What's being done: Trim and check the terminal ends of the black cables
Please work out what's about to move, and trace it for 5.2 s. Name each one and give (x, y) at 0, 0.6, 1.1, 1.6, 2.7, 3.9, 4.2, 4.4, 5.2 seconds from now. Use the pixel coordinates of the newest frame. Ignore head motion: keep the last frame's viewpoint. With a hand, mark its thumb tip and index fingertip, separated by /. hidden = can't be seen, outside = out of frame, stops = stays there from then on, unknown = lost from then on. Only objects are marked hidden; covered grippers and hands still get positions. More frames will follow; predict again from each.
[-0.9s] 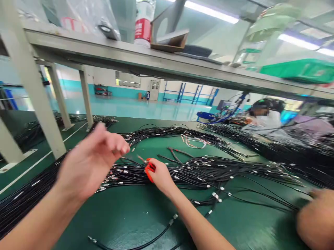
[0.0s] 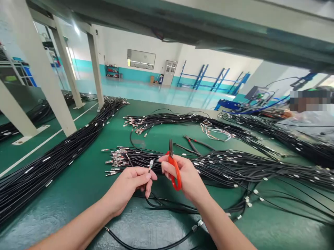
orange-handled scissors: (173, 167) (170, 170) (173, 168) (174, 166) (175, 174) (172, 173) (174, 171) (173, 173) (171, 174)
black cable with metal terminal: (148, 201) (147, 194) (148, 197) (149, 175) (147, 197) (145, 198) (146, 198) (146, 199) (146, 203)
left hand: (153, 172)/(158, 179) (154, 175)/(156, 176) (155, 175)/(156, 176) (137, 155)/(135, 156) (158, 177)/(161, 179) (156, 174)/(156, 179) (156, 176)/(155, 172) (156, 176)/(156, 177) (156, 176)/(154, 183)
right hand: (162, 162)/(161, 163) (158, 166)/(159, 168) (159, 162)/(162, 168) (161, 164)/(162, 166) (164, 174)/(164, 178) (160, 172)/(160, 175) (161, 169)/(161, 172) (159, 171)/(160, 174) (162, 174)/(161, 178)

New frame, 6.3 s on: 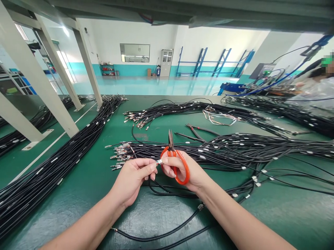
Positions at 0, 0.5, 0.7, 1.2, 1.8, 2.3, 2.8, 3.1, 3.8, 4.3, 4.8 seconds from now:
orange-handled scissors: (174, 160) (174, 161) (174, 165) (175, 161) (183, 168) (185, 170) (186, 172) (197, 164) (228, 189) (149, 186) (172, 158)
black cable with metal terminal: (152, 190) (151, 187) (150, 187) (151, 187) (152, 191) (151, 192) (152, 193) (152, 192) (151, 210) (151, 223) (160, 215)
black cable with metal terminal: hidden hidden hidden hidden hidden hidden hidden hidden (156, 183) (139, 172) (163, 146)
thin black cable with white label: hidden hidden hidden hidden hidden hidden hidden hidden (151, 192) (155, 177) (159, 163)
left hand: (158, 165)/(158, 172) (158, 164)/(159, 159) (158, 159)/(159, 166) (159, 164)/(158, 163) (160, 169)/(159, 168) (161, 170)/(156, 163) (161, 172)/(157, 164) (157, 168)/(158, 161) unknown
right hand: (163, 158)/(166, 165) (161, 161)/(163, 163) (160, 161)/(161, 164) (163, 159)/(167, 163) (176, 173)/(188, 166) (180, 175)/(192, 170) (186, 175)/(196, 176) (183, 162)/(196, 169) (203, 178)/(211, 183) (155, 185)/(157, 188) (166, 156)/(166, 157)

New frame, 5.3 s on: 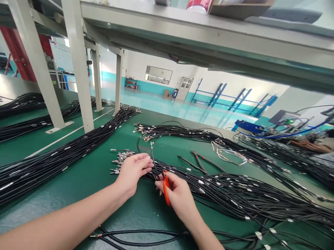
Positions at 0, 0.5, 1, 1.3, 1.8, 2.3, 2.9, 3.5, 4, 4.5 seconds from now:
orange-handled scissors: (166, 187) (183, 177) (179, 180) (178, 180) (177, 180) (176, 181) (181, 180) (188, 197) (189, 200) (189, 202)
black cable with metal terminal: (155, 167) (155, 212) (152, 212) (151, 210) (150, 210) (150, 211) (149, 216) (151, 224) stops
thin black cable with white label: (162, 186) (169, 195) stops
left hand: (153, 157)/(152, 157) (166, 181)/(168, 187) (166, 179)/(166, 179) (163, 177)/(164, 180) (162, 177)/(164, 177) (162, 177)/(163, 172) (164, 181)/(164, 184) (166, 193)/(168, 194) (167, 197)/(169, 196) (168, 199)/(169, 197)
right hand: (155, 181)/(158, 182) (173, 168)/(171, 171) (167, 172)/(168, 178) (167, 174)/(168, 180) (166, 175)/(166, 180) (165, 176)/(166, 181) (172, 179)/(179, 184) (182, 204)/(192, 198) (184, 211)/(193, 200) (183, 211)/(195, 203)

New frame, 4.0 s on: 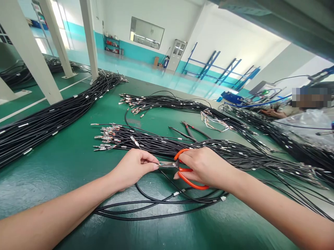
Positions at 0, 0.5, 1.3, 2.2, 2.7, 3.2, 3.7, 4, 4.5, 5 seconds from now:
orange-handled scissors: (181, 166) (181, 168) (184, 169) (188, 173) (190, 175) (190, 174) (194, 168) (181, 157) (175, 154) (176, 152)
left hand: (160, 167)/(161, 166) (160, 169)/(162, 167) (163, 170)/(165, 168) (163, 168)/(164, 167) (162, 171)/(165, 171) (163, 170)/(166, 171) (164, 168)/(166, 168) (161, 159)/(162, 156) (156, 156)/(161, 153) (158, 157)/(158, 154)
right hand: (175, 176)/(184, 165) (175, 176)/(186, 167) (177, 178)/(185, 169) (179, 178)/(193, 174) (182, 181)/(198, 176) (183, 178)/(199, 177) (179, 168)/(191, 173) (166, 155)/(169, 161) (161, 151)/(171, 164) (163, 149)/(167, 159)

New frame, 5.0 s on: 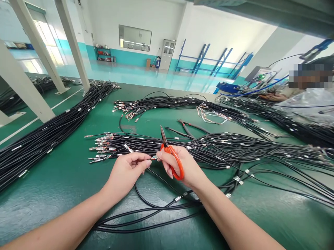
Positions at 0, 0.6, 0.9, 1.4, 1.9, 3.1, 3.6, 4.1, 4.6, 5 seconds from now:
orange-handled scissors: (170, 155) (170, 158) (171, 154) (157, 174) (164, 176) (183, 155) (178, 156) (172, 160) stops
black cable with metal terminal: (144, 200) (143, 203) (143, 201) (123, 209) (118, 226) hidden hidden hidden hidden hidden
thin black cable with white label: (158, 177) (158, 177) (158, 177) (141, 167) (137, 168) (154, 190) (152, 185) (150, 187) (156, 189) (153, 189)
left hand: (152, 162)/(153, 159) (152, 163)/(153, 163) (150, 160)/(152, 158) (115, 170)/(121, 160) (108, 198)/(104, 209) (162, 166)/(160, 174) (159, 164)/(159, 167) (158, 165)/(160, 170) (162, 165)/(158, 176) (162, 168)/(163, 163)
right hand: (156, 153)/(161, 162) (156, 157)/(162, 163) (158, 152)/(162, 158) (152, 176)/(158, 179) (151, 176)/(154, 176) (170, 150)/(168, 154) (164, 153)/(164, 157) (160, 156)/(165, 163) (162, 155)/(170, 164) (161, 155)/(168, 164)

